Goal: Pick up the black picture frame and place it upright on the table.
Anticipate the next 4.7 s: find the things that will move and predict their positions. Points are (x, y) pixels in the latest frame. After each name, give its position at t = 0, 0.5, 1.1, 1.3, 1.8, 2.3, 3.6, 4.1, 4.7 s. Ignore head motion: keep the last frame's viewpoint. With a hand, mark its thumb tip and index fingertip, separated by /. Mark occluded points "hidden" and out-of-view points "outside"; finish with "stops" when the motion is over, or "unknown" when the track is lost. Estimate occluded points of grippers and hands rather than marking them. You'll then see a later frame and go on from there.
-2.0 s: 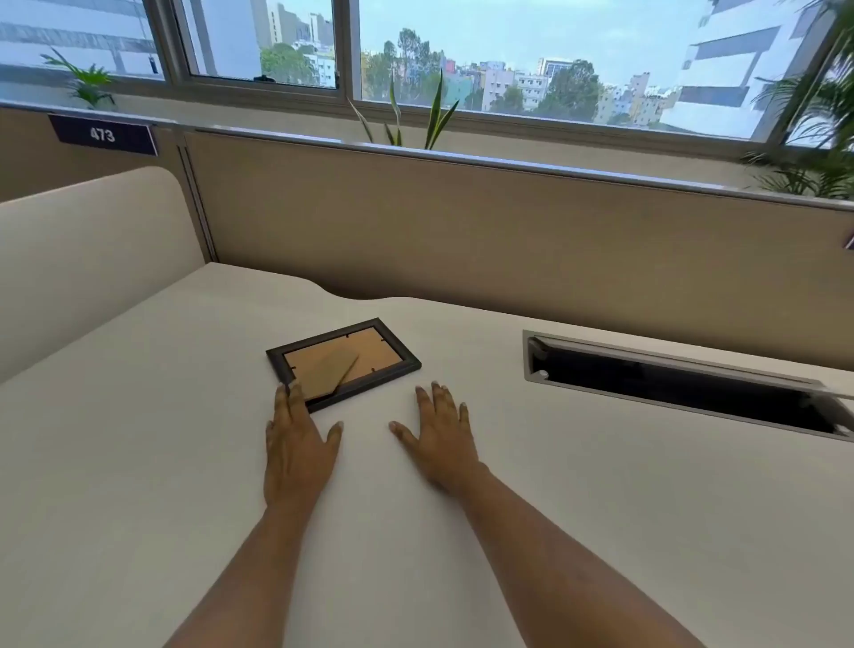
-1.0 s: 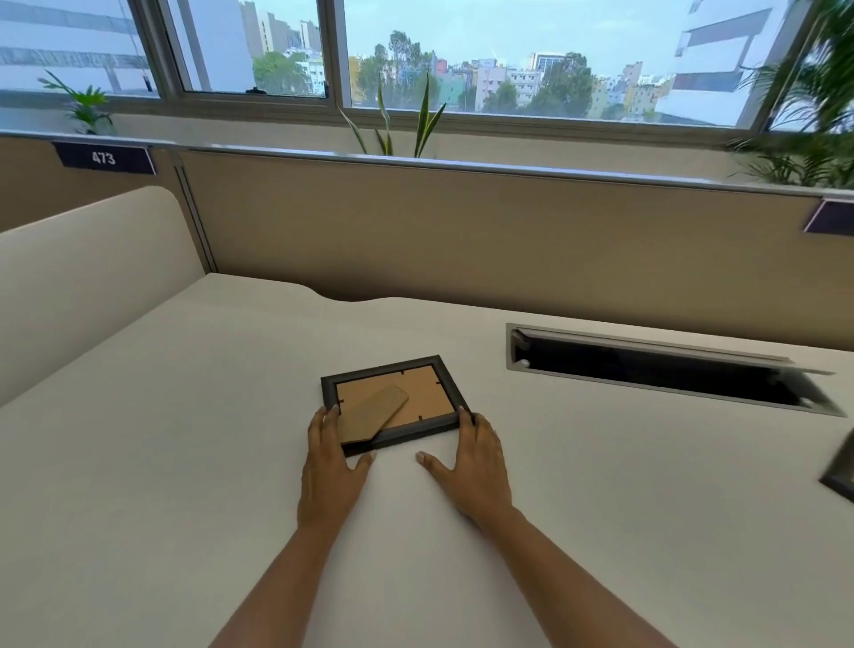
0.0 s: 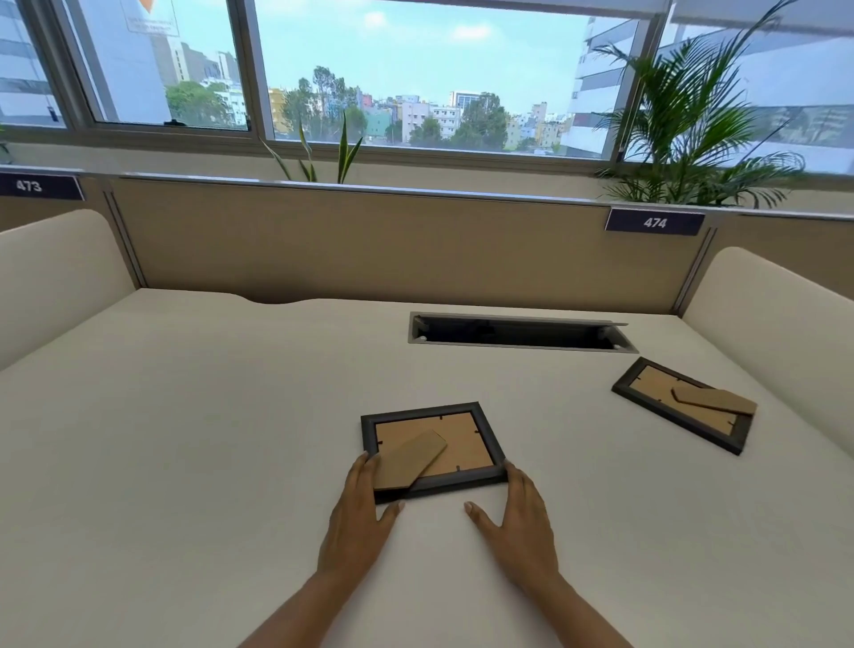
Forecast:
black picture frame with birthday print: (432, 449) (434, 447) (438, 394) (433, 394) (440, 380) (394, 380) (417, 366) (421, 367) (425, 376)
left hand: (401, 493)/(373, 446) (402, 491)/(373, 444) (395, 433)/(396, 408) (403, 424)/(402, 413) (412, 399)/(385, 380) (401, 386)/(402, 384) (417, 390)/(410, 367) (419, 398)/(413, 363) (418, 391)/(401, 369)
right hand: (465, 496)/(508, 453) (481, 471)/(510, 451) (473, 391)/(486, 364) (482, 419)/(507, 395) (473, 424)/(475, 414) (420, 451)/(416, 428) (427, 461)/(437, 417) (401, 458)/(419, 429) (400, 432)/(416, 404)

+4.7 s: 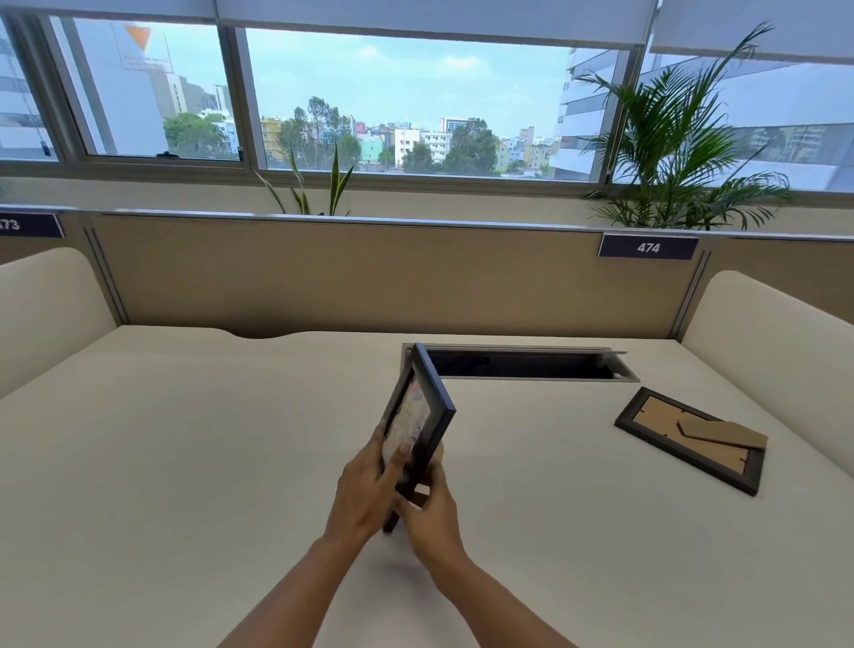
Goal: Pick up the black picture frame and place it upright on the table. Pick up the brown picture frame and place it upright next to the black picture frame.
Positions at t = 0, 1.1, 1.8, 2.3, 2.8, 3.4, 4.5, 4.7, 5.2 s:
black picture frame with birthday print: (415, 425) (413, 429) (388, 420) stops
brown picture frame with donut print: (693, 438) (693, 438) (693, 438) (693, 438) (693, 438) (693, 438) (690, 431) (687, 432) (622, 460)
left hand: (408, 442)/(390, 414) (360, 477)/(355, 458) (335, 483)/(332, 468) (340, 488)/(334, 460) (360, 508)/(344, 478) (475, 538)/(459, 486) (534, 487)/(511, 443) (533, 486)/(510, 443) (521, 503)/(502, 461)
right hand: (389, 486)/(407, 453) (450, 465)/(458, 458) (435, 459)/(437, 448) (433, 470)/(439, 462) (452, 503)/(450, 487) (491, 525)/(498, 491) (653, 457)/(683, 444) (652, 457)/(680, 444) (571, 520)/(588, 497)

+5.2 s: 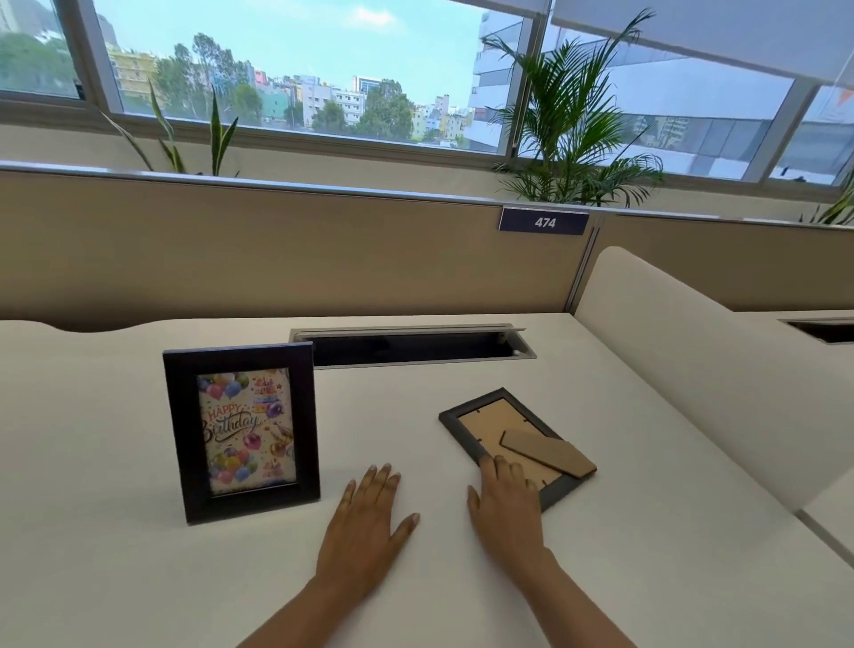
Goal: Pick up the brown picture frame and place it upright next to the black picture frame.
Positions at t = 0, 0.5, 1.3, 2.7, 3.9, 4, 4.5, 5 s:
brown picture frame with donut print: (515, 448) (438, 522) (404, 550) (463, 525) (357, 493) (355, 494) (380, 477) (396, 469)
left hand: (413, 505)/(396, 459) (357, 556)/(345, 508) (372, 568)/(338, 519) (408, 490)/(430, 491) (385, 488)/(381, 463) (379, 489)/(380, 464) (391, 492)/(387, 447) (390, 516)/(386, 457)
right hand: (467, 514)/(484, 487) (375, 543)/(382, 507) (406, 552)/(435, 508) (500, 503)/(484, 485) (370, 565)/(370, 509) (386, 542)/(374, 507) (378, 507)/(394, 446) (408, 531)/(413, 467)

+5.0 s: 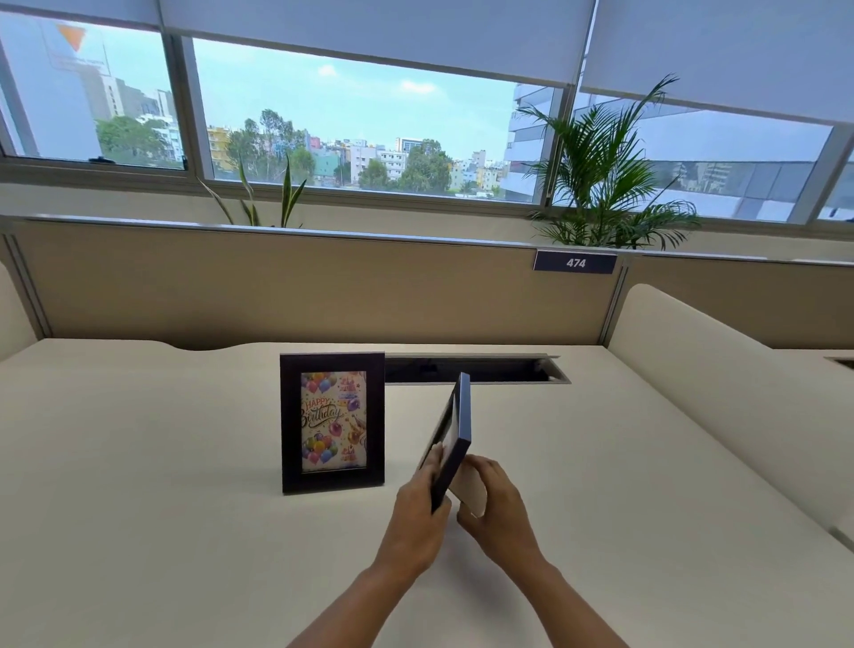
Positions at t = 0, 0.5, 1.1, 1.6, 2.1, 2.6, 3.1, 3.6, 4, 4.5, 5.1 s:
brown picture frame with donut print: (451, 448) (451, 446) (446, 457) (465, 445) (460, 442) (466, 439) (476, 428) (470, 423) stops
left hand: (445, 488)/(441, 443) (465, 487)/(444, 436) (427, 493)/(419, 459) (380, 524)/(362, 488) stops
right hand: (459, 508)/(462, 455) (438, 541)/(450, 498) (399, 533)/(427, 493) (452, 517)/(457, 499) (467, 513)/(471, 509) (501, 491)/(508, 474) (506, 479)/(516, 469) stops

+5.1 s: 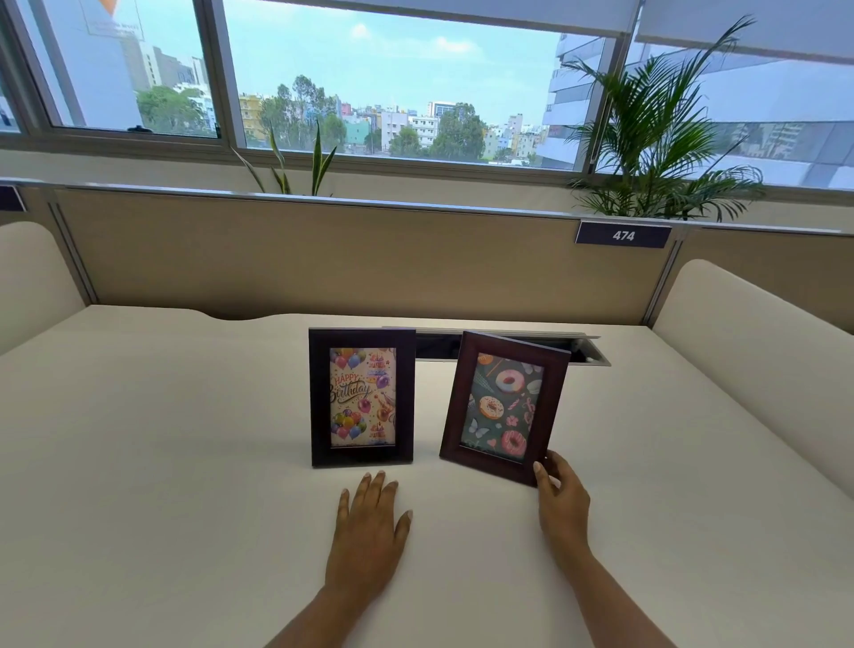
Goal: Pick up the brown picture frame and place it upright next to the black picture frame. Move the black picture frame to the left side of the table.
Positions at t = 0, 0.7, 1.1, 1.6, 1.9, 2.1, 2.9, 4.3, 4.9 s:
black picture frame with birthday print: (363, 397) (363, 397) (363, 397) (364, 397) (364, 398) (365, 398) (167, 362) (83, 317) (87, 319)
left hand: (406, 504)/(394, 469) (409, 511)/(394, 467) (362, 487)/(342, 450) (320, 454)/(307, 425) (321, 457)/(312, 423) (326, 459)/(310, 422) (120, 406)/(103, 386) (46, 343)/(21, 332) (50, 348)/(17, 331)
right hand: (538, 465)/(544, 454) (499, 503)/(507, 475) (459, 506)/(451, 483) (407, 453)/(414, 427) (406, 448)/(416, 430) (403, 452)/(414, 434) (197, 417)/(215, 397) (96, 350)/(113, 340) (98, 350)/(112, 341)

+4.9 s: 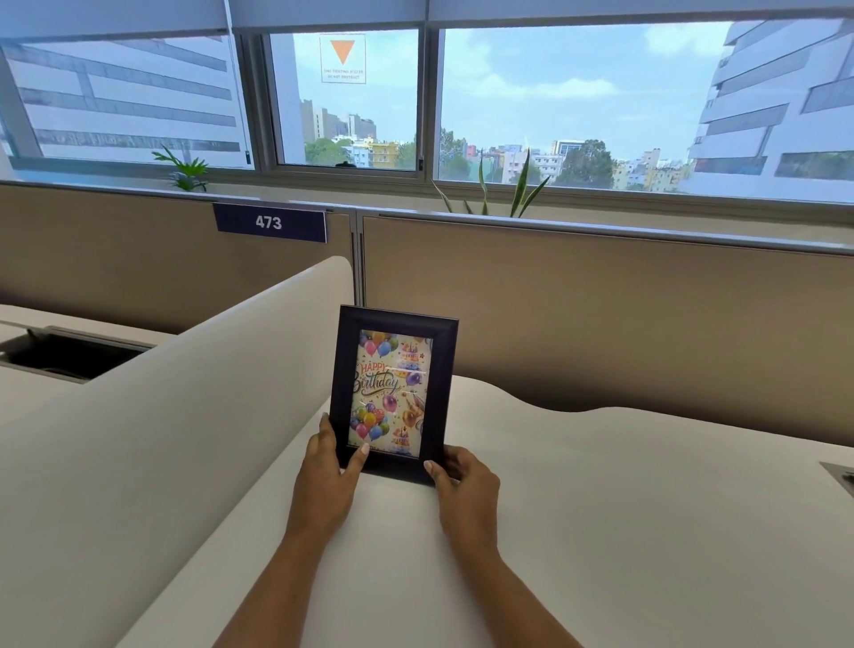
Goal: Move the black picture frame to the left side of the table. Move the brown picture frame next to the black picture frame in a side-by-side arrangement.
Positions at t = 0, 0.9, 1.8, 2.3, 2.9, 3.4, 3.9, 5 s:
left hand: (365, 442)/(325, 407) (359, 445)/(323, 413) (399, 580)/(354, 522) outside outside outside outside outside
right hand: (430, 458)/(438, 442) (429, 461)/(437, 443) (507, 603)/(507, 523) outside unknown

